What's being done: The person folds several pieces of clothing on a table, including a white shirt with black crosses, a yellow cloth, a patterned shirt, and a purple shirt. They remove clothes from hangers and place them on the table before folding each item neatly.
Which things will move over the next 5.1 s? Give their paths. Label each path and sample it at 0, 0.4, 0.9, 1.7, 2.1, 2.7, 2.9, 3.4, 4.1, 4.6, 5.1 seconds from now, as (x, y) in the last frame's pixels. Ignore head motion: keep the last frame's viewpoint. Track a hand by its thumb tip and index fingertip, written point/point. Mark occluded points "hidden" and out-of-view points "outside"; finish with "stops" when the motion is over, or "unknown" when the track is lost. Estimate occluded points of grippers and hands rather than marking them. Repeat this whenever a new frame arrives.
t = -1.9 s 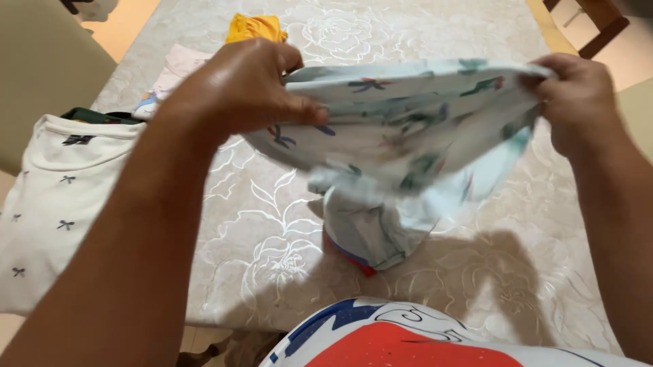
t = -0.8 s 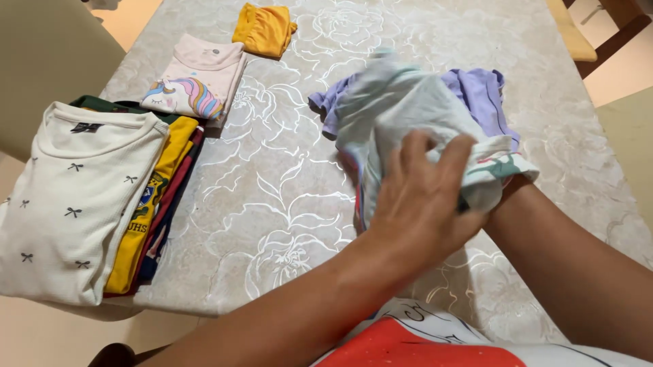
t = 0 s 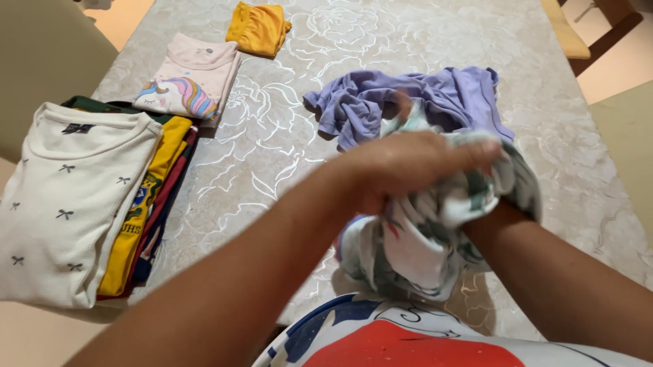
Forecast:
light blue dinosaur print shirt: (434, 204) (370, 184) (396, 167) (347, 170) (358, 175) (363, 170) (368, 179) (363, 180) (367, 182) (389, 171) (371, 177)
left hand: (492, 158)/(464, 197) (328, 112)/(312, 108) (361, 226)/(352, 214) (319, 174)/(313, 157) (350, 150)/(355, 145) (335, 184)/(337, 182) (322, 150)/(322, 132) (339, 129)/(359, 137) (320, 96)/(335, 88) (332, 152)/(334, 146) (345, 95)/(349, 109)
right hand: (397, 160)/(389, 163) (400, 156)/(393, 159) (520, 19)/(490, 47) (359, 191)/(354, 161) (368, 145)/(356, 132) (404, 122)/(394, 121) (399, 132)/(370, 144) (381, 141)/(350, 154) (412, 112)/(377, 124) (479, 85)/(400, 82) (407, 108)/(362, 122)

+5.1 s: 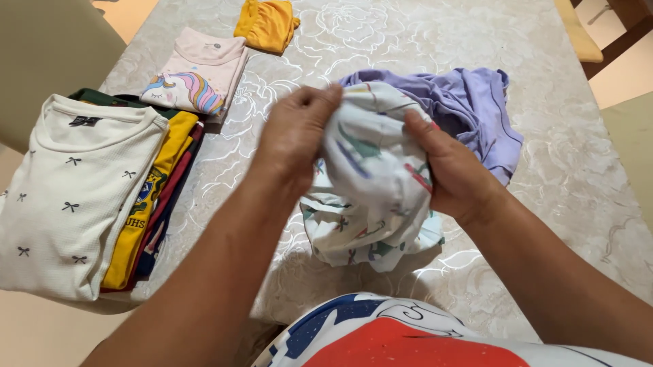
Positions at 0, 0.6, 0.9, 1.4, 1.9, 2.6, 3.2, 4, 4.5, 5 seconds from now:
light blue dinosaur print shirt: (372, 178) (357, 195) (346, 192) (321, 173) (312, 163) (350, 131) (363, 130) (349, 153) (346, 178) (364, 168)
left hand: (348, 95)/(352, 109) (340, 101)/(324, 76) (341, 108)/(331, 108) (271, 61)/(291, 58) (268, 40)/(271, 32) (300, 62)/(301, 55) (263, 145)/(262, 138) (248, 209)/(256, 194) (250, 237)/(244, 223) (263, 241)/(269, 229)
right hand: (410, 109)/(365, 122) (365, 148)/(351, 141) (377, 147)/(359, 160) (365, 163)/(352, 159) (362, 195)/(364, 162) (481, 96)/(474, 80) unknown

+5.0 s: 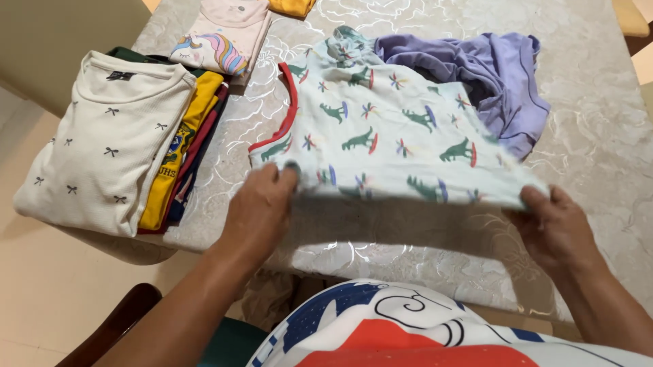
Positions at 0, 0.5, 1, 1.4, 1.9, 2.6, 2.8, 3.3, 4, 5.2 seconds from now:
light blue dinosaur print shirt: (383, 133) (364, 177) (381, 205) (379, 201) (388, 186) (380, 187) (373, 188) (385, 131) (398, 128) (398, 156)
left hand: (283, 203)/(289, 191) (249, 176)/(234, 167) (260, 189)/(249, 184) (305, 101)/(298, 89) (301, 80)/(297, 78) (274, 118)/(258, 122) (265, 109)/(261, 112) (236, 10)/(234, 8) (281, 162)/(289, 153) (325, 182)/(328, 183)
right hand: (529, 190)/(523, 188) (466, 175)/(472, 182) (487, 218)/(494, 218) (446, 137)/(450, 129) (519, 113)/(519, 105) (478, 143)/(474, 143) (492, 140)/(476, 141) (543, 39)/(530, 42) (495, 173)/(502, 160) (447, 204)/(449, 181)

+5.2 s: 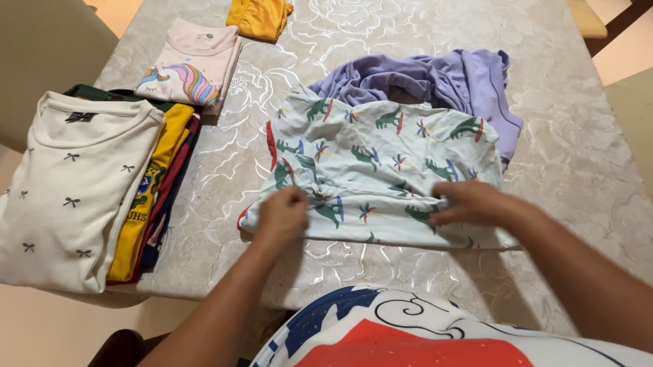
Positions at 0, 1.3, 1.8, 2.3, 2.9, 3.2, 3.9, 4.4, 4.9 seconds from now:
light blue dinosaur print shirt: (380, 173) (386, 165) (387, 165) (374, 164) (378, 168) (370, 168) (379, 188) (380, 195) (373, 194)
left hand: (305, 205)/(308, 205) (274, 157)/(277, 162) (260, 150)/(268, 165) (272, 138)/(265, 133) (265, 116)/(247, 110) (284, 89)/(269, 94) (266, 176)/(259, 166) (268, 165)/(261, 175) (249, 162)/(244, 168)
right hand: (432, 220)/(433, 196) (332, 185)/(346, 182) (335, 196)/(333, 180) (427, 140)/(425, 129) (431, 133)/(435, 117) (422, 125)/(426, 107) (502, 197)/(504, 184) (507, 179)/(510, 177) (423, 174)/(421, 147)

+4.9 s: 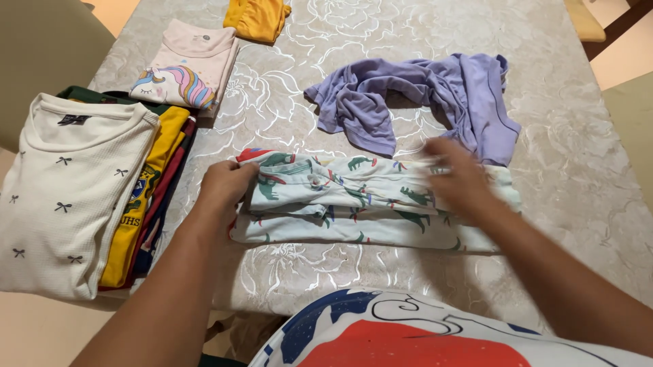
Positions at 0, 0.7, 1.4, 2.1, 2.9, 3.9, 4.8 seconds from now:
light blue dinosaur print shirt: (375, 199) (371, 196) (381, 195) (375, 195) (373, 199) (304, 200) (308, 196)
left hand: (251, 165)/(246, 171) (244, 141)/(235, 147) (271, 162)/(268, 171) (254, 141)/(240, 146) (369, 216)/(367, 179) (279, 176)/(257, 165) (278, 174)/(269, 163)
right hand: (426, 179)/(424, 152) (323, 191)/(313, 162) (325, 181)/(329, 170) (327, 196)/(323, 160) (483, 212)/(493, 217) (335, 190)/(334, 160) (353, 188)/(368, 183)

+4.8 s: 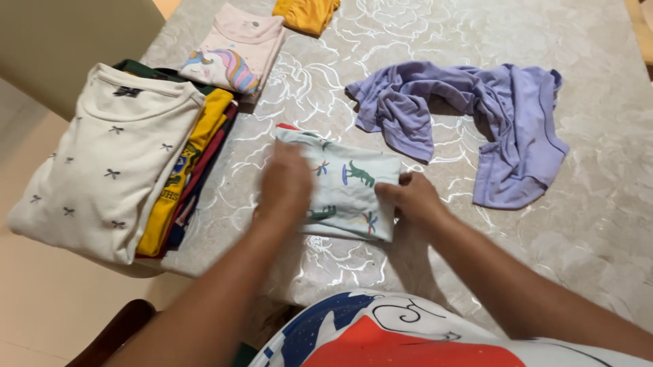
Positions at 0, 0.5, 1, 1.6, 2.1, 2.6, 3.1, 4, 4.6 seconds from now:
light blue dinosaur print shirt: (337, 186) (328, 125) (308, 92) (243, 21) (220, 44) stops
purple shirt: (477, 92) (477, 92) (477, 92) (477, 92) (469, 76) (452, 92) (439, 151) (456, 166) (464, 136)
left hand: (309, 162)/(301, 150) (319, 114)/(320, 111) (279, 106)/(282, 106) (220, 42)/(218, 54) (362, 142)/(367, 140) (406, 173)/(406, 170) (347, 189)/(341, 185) (382, 158)/(386, 148) (428, 143)/(425, 124)
right hand: (380, 183)/(395, 180) (389, 139)/(345, 191) (330, 76)/(313, 77) (293, 73)/(292, 69) (397, 124)/(398, 122) (416, 168)/(407, 172) (472, 153)/(455, 148) (567, 169)/(554, 161) (423, 166)/(415, 168)

